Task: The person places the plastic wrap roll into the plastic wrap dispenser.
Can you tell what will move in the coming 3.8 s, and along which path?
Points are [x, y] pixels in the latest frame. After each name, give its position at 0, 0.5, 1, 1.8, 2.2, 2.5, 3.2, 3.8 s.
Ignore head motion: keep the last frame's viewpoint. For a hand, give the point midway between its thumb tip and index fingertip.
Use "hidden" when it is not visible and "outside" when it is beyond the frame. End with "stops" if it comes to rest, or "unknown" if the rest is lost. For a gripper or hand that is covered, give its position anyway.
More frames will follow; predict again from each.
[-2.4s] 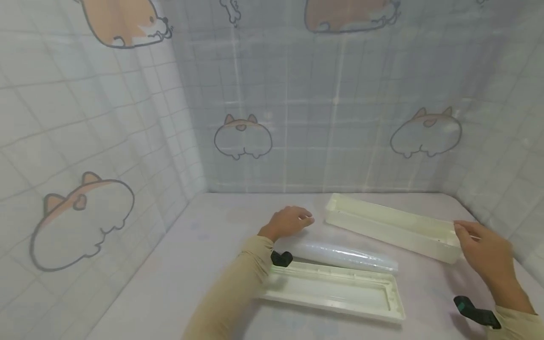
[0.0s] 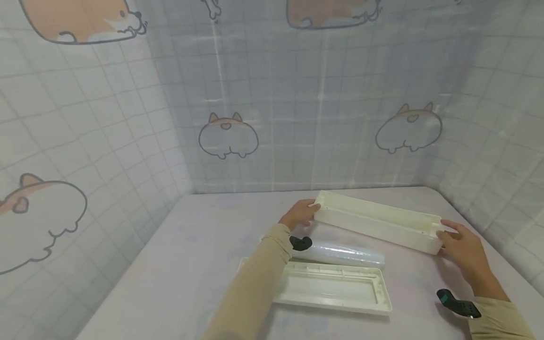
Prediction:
cream plastic dispenser base: [377, 222] [376, 221] [375, 220] [374, 221] [373, 221] [371, 223] [366, 221] [361, 218]
left hand: [313, 204] [313, 204] [312, 204] [310, 204] [310, 203] [310, 205] [306, 205] [301, 206]
right hand: [440, 228] [438, 227] [437, 227] [438, 226] [436, 225] [433, 224] [426, 223] [418, 221]

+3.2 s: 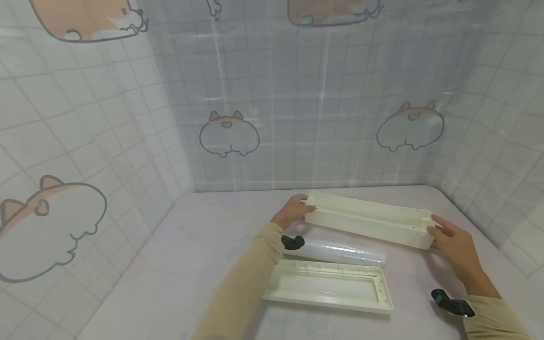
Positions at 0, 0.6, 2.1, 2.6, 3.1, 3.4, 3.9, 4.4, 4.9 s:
cream plastic dispenser base: [368, 220] [363, 218] [347, 215] [341, 213] [333, 213] [330, 212] [326, 212] [321, 213] [318, 215]
left hand: [307, 205] [303, 205] [288, 205] [281, 206] [275, 206] [270, 207] [265, 209] [261, 211] [258, 212]
right hand: [429, 222] [420, 221] [398, 217] [391, 213] [383, 211] [379, 209] [374, 209] [367, 211] [364, 213]

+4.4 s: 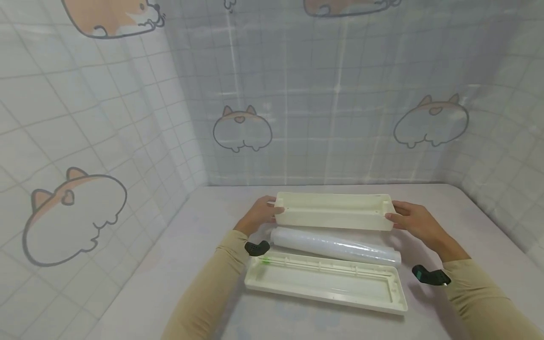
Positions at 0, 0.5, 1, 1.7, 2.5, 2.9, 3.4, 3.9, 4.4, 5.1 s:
left hand: [273, 207] [270, 208] [268, 208] [262, 215] [259, 226] [260, 230] [265, 234] stops
right hand: [382, 210] [378, 212] [376, 213] [390, 227] [391, 242] [389, 248] [390, 251] stops

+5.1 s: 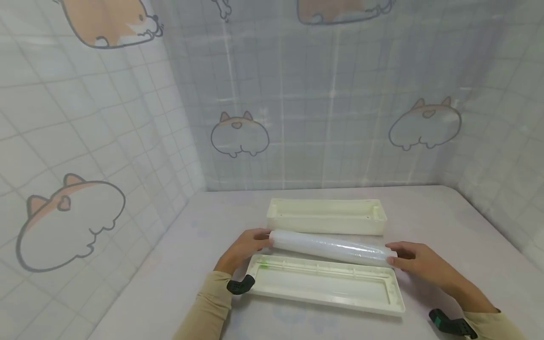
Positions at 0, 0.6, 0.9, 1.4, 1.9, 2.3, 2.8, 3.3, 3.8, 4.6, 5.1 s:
plastic wrap roll: [332, 248] [332, 247] [331, 245] [330, 241] [331, 238] [332, 238] [331, 237] [331, 233] [330, 225] [331, 216] [332, 210]
left hand: [264, 237] [264, 238] [264, 236] [262, 232] [264, 232] [264, 232] [262, 227] [264, 221] [262, 215] [264, 210] [266, 206]
right hand: [381, 255] [379, 252] [378, 247] [380, 243] [383, 241] [383, 241] [380, 242] [382, 240] [380, 231] [381, 219] [383, 211]

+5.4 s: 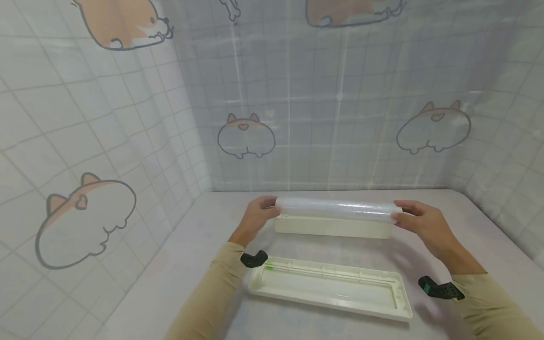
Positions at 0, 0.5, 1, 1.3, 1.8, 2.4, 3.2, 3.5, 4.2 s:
right hand: [389, 209] [384, 208] [383, 207] [382, 205] [377, 205] stops

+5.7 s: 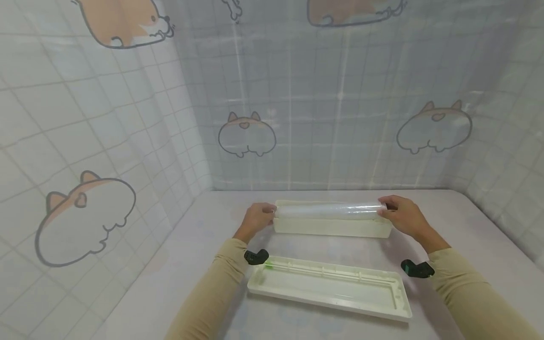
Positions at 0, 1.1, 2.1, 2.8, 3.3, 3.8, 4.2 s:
left hand: [267, 213] [268, 213] [258, 221] [257, 234] [259, 244] [260, 253] [261, 260]
right hand: [374, 207] [375, 206] [389, 223] [386, 244] [380, 259] [379, 272] [379, 277]

